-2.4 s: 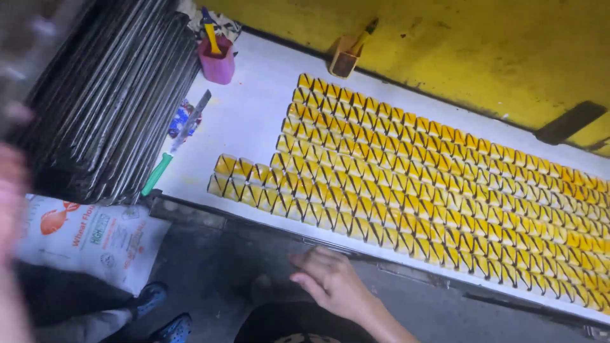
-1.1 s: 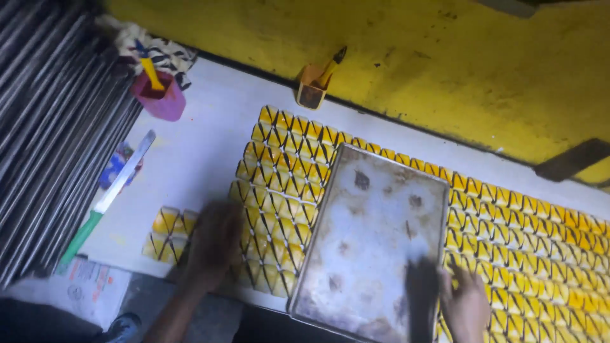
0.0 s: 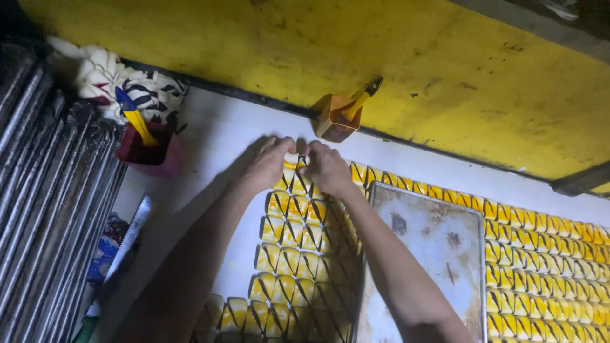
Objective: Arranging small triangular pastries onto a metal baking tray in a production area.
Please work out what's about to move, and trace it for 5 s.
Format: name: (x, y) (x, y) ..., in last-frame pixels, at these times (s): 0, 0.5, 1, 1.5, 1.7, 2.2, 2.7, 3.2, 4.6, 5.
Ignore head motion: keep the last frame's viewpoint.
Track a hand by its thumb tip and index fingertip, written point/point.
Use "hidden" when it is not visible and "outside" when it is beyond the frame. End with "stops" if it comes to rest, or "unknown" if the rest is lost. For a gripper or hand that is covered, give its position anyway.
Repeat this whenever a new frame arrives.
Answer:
bunch of yellow triangular pastries: (296, 160) (392, 213) (410, 206) (429, 209) (432, 214) (421, 205) (421, 212) stops
bunch of yellow triangular pastries: (296, 183) (296, 183) (296, 183) (296, 183) (296, 183) (296, 183) (292, 178) (302, 187) (407, 239) (421, 243)
left hand: (280, 163)/(295, 153) (387, 213)/(384, 200) (408, 208)/(410, 197) (431, 214)/(436, 199) (448, 220)/(450, 212) (463, 220)/(462, 209) (322, 192)/(330, 175) (306, 191)/(316, 171) (402, 237)/(407, 230) (418, 244)/(422, 234)
right hand: (300, 175)/(305, 157) (392, 215)/(393, 204) (418, 216)/(416, 200) (445, 223)/(442, 204) (457, 227)/(458, 203) (475, 222)/(476, 211) (399, 218)/(399, 216) (315, 186)/(314, 178) (417, 245)/(415, 232) (438, 255)/(435, 244)

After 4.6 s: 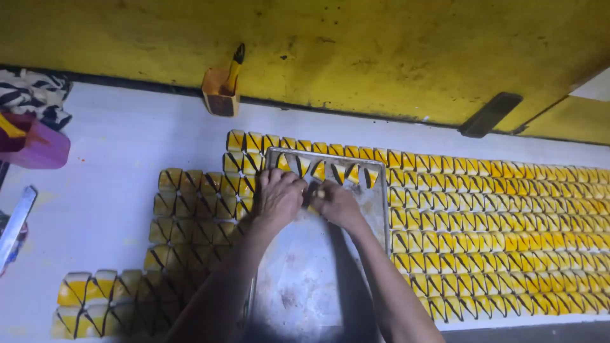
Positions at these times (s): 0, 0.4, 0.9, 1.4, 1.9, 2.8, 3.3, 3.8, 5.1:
bunch of yellow triangular pastries: (313, 196) (327, 198) (330, 196) (324, 204) (326, 195) stops
bunch of yellow triangular pastries: (192, 181) (192, 181) (192, 181) (192, 181) (192, 181) (187, 177) (183, 175) (222, 211) (332, 220)
left hand: (300, 193)/(305, 186) (316, 197)/(319, 188) (343, 200)/(345, 193) (352, 194)/(353, 179) (344, 172)/(345, 152) (208, 187)/(210, 174) (171, 181)/(176, 170) (203, 223)/(203, 191) (334, 230)/(340, 222)
right hand: (310, 196)/(313, 187) (330, 203)/(329, 194) (357, 203)/(362, 181) (375, 204)/(376, 197) (419, 214)/(447, 189) (210, 194)/(213, 180) (184, 187)/(188, 167) (213, 226)/(222, 209) (338, 244)/(344, 215)

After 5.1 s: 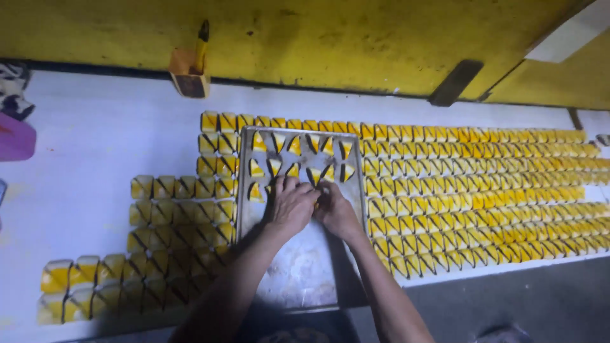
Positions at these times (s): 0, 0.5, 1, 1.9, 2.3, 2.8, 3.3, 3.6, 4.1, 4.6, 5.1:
bunch of yellow triangular pastries: (164, 188) (164, 188) (164, 188) (165, 190) (154, 192) (207, 231) (277, 227) (291, 229) (308, 230) (303, 229) (301, 232)
left hand: (312, 206)/(317, 198) (332, 209)/(332, 198) (318, 176)/(315, 170) (174, 199)/(181, 184) (129, 196)/(133, 183) (184, 241)/(184, 219) (265, 233)/(271, 219) (282, 232)/(284, 219) (309, 235)/(315, 226) (328, 234)/(329, 222) (298, 257)/(304, 234)
right hand: (315, 217)/(319, 190) (349, 207)/(353, 190) (362, 217)/(362, 205) (188, 207)/(188, 193) (153, 205)/(156, 181) (194, 244)/(202, 229) (271, 242)/(276, 224) (292, 235)/(293, 217) (312, 251)/(316, 218) (339, 237)/(345, 212) (348, 228)/(347, 223)

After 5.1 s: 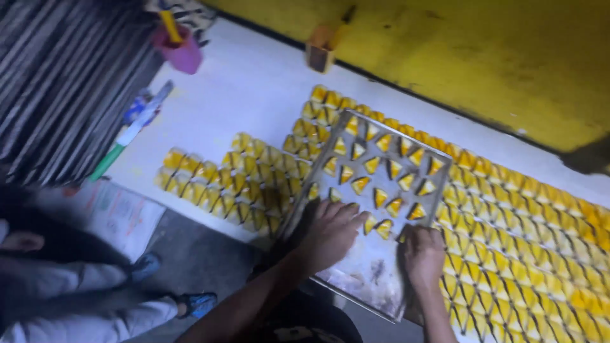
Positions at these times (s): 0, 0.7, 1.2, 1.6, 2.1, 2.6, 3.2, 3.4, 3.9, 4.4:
bunch of yellow triangular pastries: (191, 165) (189, 163) (183, 160) (189, 162) (315, 225) (344, 235) (358, 247) (353, 245) (349, 243) (348, 243)
left hand: (351, 231)/(366, 213) (199, 175)/(206, 166) (166, 163)/(173, 151) (167, 160)/(176, 136) (301, 222)/(307, 209) (334, 239)/(344, 227) (364, 245)/(369, 239) (372, 251)/(381, 244) (377, 231)/(389, 219) (368, 214)/(375, 204)
right hand: (409, 236)/(410, 231) (206, 190)/(205, 175) (174, 170)/(185, 151) (161, 162)/(176, 141) (312, 230)/(322, 221) (339, 243)/(348, 227) (366, 257)/(386, 230) (376, 256)/(400, 229) (412, 257)/(414, 249) (404, 238)/(404, 229)

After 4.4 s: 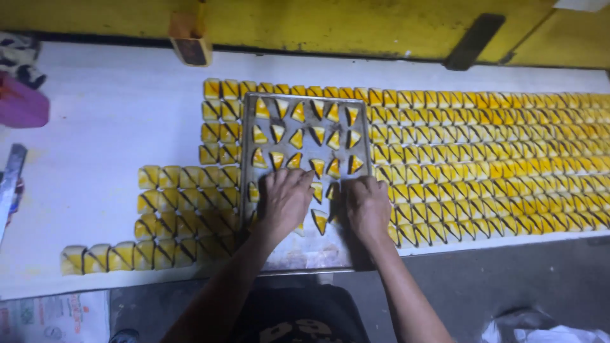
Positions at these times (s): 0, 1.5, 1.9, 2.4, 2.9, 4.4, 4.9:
bunch of yellow triangular pastries: (98, 258) (77, 263) (143, 231) (182, 223) (176, 231) (309, 254) (281, 263)
left hand: (309, 189)/(310, 177) (63, 276)/(58, 263) (126, 234)/(123, 226) (172, 210)/(159, 199) (142, 218)/(137, 203) (302, 257)/(304, 244) (222, 240)/(217, 223)
right hand: (349, 194)/(346, 187) (80, 273)/(73, 251) (138, 244)/(132, 226) (183, 227)/(186, 194) (198, 251)/(199, 233) (309, 258)/(310, 243) (293, 256)/(289, 242)

